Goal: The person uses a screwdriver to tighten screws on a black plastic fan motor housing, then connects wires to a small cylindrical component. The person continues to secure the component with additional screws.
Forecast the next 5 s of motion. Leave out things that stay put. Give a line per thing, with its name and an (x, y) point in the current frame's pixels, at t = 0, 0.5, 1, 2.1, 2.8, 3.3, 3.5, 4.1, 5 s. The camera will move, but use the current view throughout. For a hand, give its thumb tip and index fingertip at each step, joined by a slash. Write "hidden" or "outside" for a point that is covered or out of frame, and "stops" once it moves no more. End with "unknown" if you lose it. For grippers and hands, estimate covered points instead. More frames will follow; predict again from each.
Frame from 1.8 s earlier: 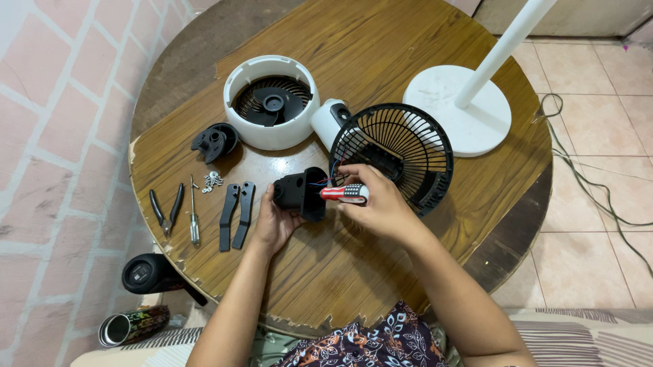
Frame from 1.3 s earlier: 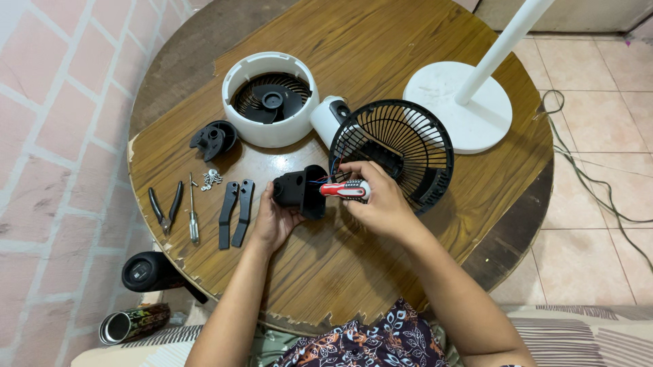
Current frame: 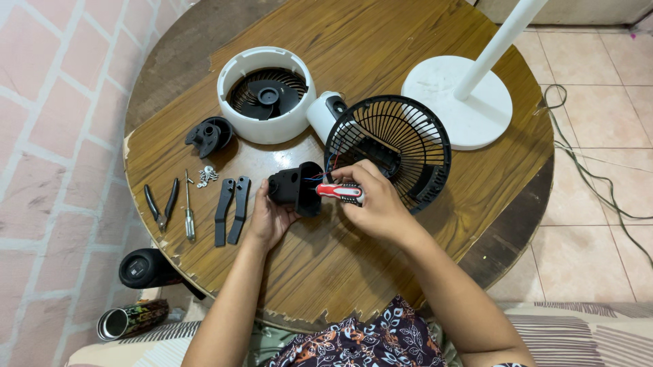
red and white flag-pattern screwdriver: (335, 191) (336, 192) (335, 189) (337, 198) (329, 206) (330, 203) (328, 204) stops
right hand: (347, 201)/(336, 172) (342, 203)/(339, 178) (338, 190)/(343, 175) (348, 210)/(342, 190) (344, 223)/(332, 203) (336, 213)/(348, 206) (340, 217)/(338, 201) (340, 214)/(341, 205) (337, 211)/(338, 204)

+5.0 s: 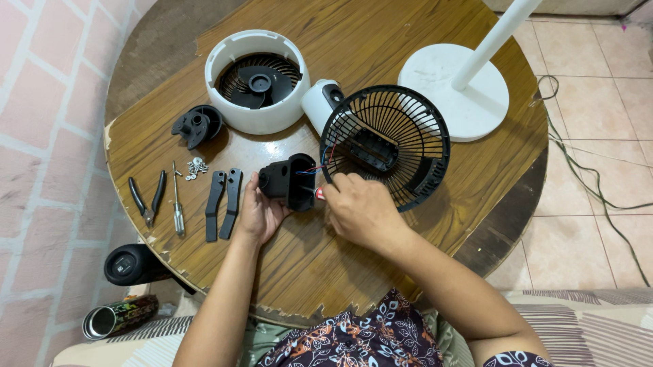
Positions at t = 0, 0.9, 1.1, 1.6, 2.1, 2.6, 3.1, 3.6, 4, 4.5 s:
red and white flag-pattern screwdriver: (320, 194) (328, 192) (324, 191) (324, 189) (321, 188) (319, 189) (316, 188) (318, 189) (329, 194) (396, 192)
left hand: (253, 173)/(285, 168) (254, 172)/(286, 169) (255, 172)/(286, 170) (255, 173)/(284, 170) (255, 173)/(286, 172) (256, 175)/(286, 173) (255, 175)/(285, 173) (255, 175)/(285, 173) (254, 175)/(285, 172) (268, 181)/(278, 173)
right hand: (333, 204)/(334, 197) (333, 210)/(338, 195) (343, 204)/(334, 192) (342, 205)/(332, 193) (344, 206)/(333, 189) (343, 209)/(334, 197) (337, 203)/(330, 189) (342, 206)/(333, 193) (348, 202)/(344, 193) (407, 207)/(404, 189)

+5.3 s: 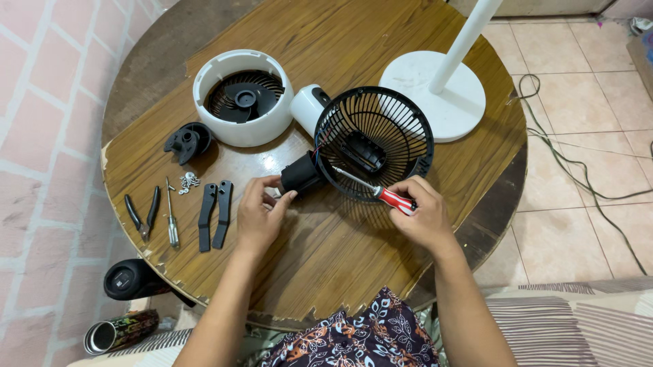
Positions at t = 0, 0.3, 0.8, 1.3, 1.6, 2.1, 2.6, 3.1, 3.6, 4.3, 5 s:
red and white flag-pattern screwdriver: (386, 196) (380, 207) (384, 206) (391, 200) (378, 214) (362, 217) (327, 222) stops
small silver screw: (335, 168) (321, 188) (316, 187) (318, 189) (311, 193) (293, 202) hidden hidden hidden hidden hidden
left hand: (294, 194)/(279, 176) (314, 195)/(315, 177) (309, 188)/(316, 183) (312, 193)/(316, 184) (305, 195)/(309, 187) (292, 203)/(294, 197) (276, 203)/(276, 196) (218, 207)/(217, 204) (183, 200)/(182, 197) (177, 207)/(176, 206) (216, 200)/(212, 193)
right hand: (397, 206)/(395, 191) (392, 216)/(387, 199) (392, 217)/(389, 200) (397, 211)/(395, 195) (385, 226)/(382, 211) (372, 229)/(377, 215) (328, 226)/(330, 213) (251, 226)/(243, 214) (234, 217)/(225, 206) (232, 211)/(224, 200) (276, 217)/(266, 206)

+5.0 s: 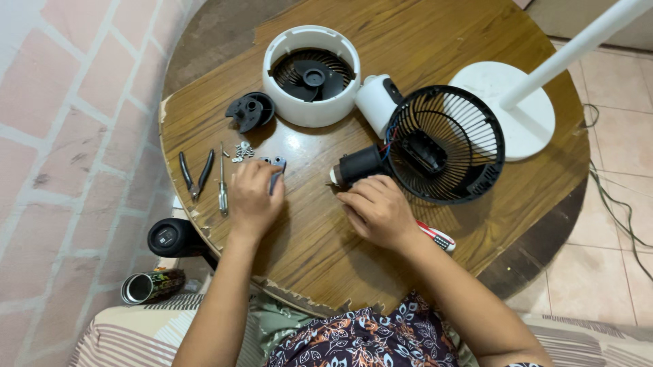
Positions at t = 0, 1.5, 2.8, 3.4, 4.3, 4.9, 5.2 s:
red and white flag-pattern screwdriver: (428, 233) (444, 208) (421, 199) (411, 195) stops
black plastic motor housing: (360, 165) (356, 177) (357, 179) stops
left hand: (281, 177)/(278, 170) (361, 193)/(344, 165) (364, 192)/(344, 163) (359, 192)/(342, 163) stops
right hand: (348, 208)/(342, 196) (440, 221)/(440, 202) (415, 214)/(420, 193) (398, 206)/(405, 190) (397, 207)/(403, 192) stops

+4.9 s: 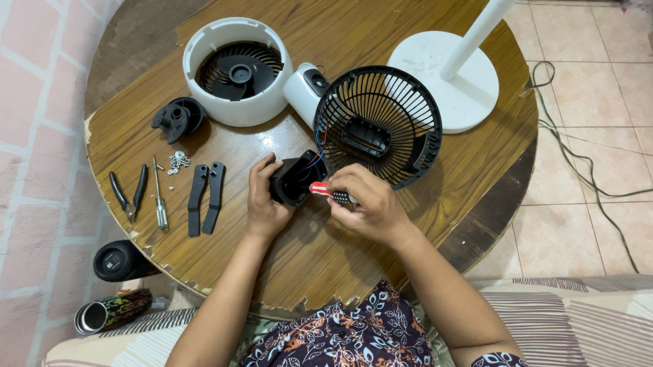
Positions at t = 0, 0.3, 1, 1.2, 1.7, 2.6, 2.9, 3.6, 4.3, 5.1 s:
left hand: (305, 189)/(278, 162) (305, 190)/(279, 163) (304, 195)/(286, 164) (306, 195)/(285, 165) (304, 196)/(288, 168) stops
right hand: (333, 202)/(334, 186) (333, 202)/(335, 186) (321, 202)/(332, 181) (325, 205)/(333, 189) (329, 211)/(328, 194) (337, 212)/(327, 185) (329, 196)/(335, 176) (330, 195)/(336, 172) (337, 185)/(343, 163) (333, 193)/(343, 161)

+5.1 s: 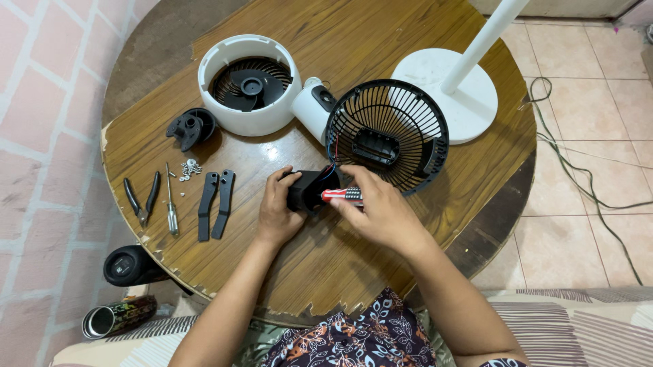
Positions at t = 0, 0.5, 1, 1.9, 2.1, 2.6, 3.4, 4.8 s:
right hand: (337, 201)/(346, 170) (347, 205)/(343, 176) (343, 204)/(342, 172) (337, 202)/(342, 165) (342, 192)/(350, 188) (340, 207)/(339, 179) (342, 189)/(354, 175) (345, 195)/(353, 184)

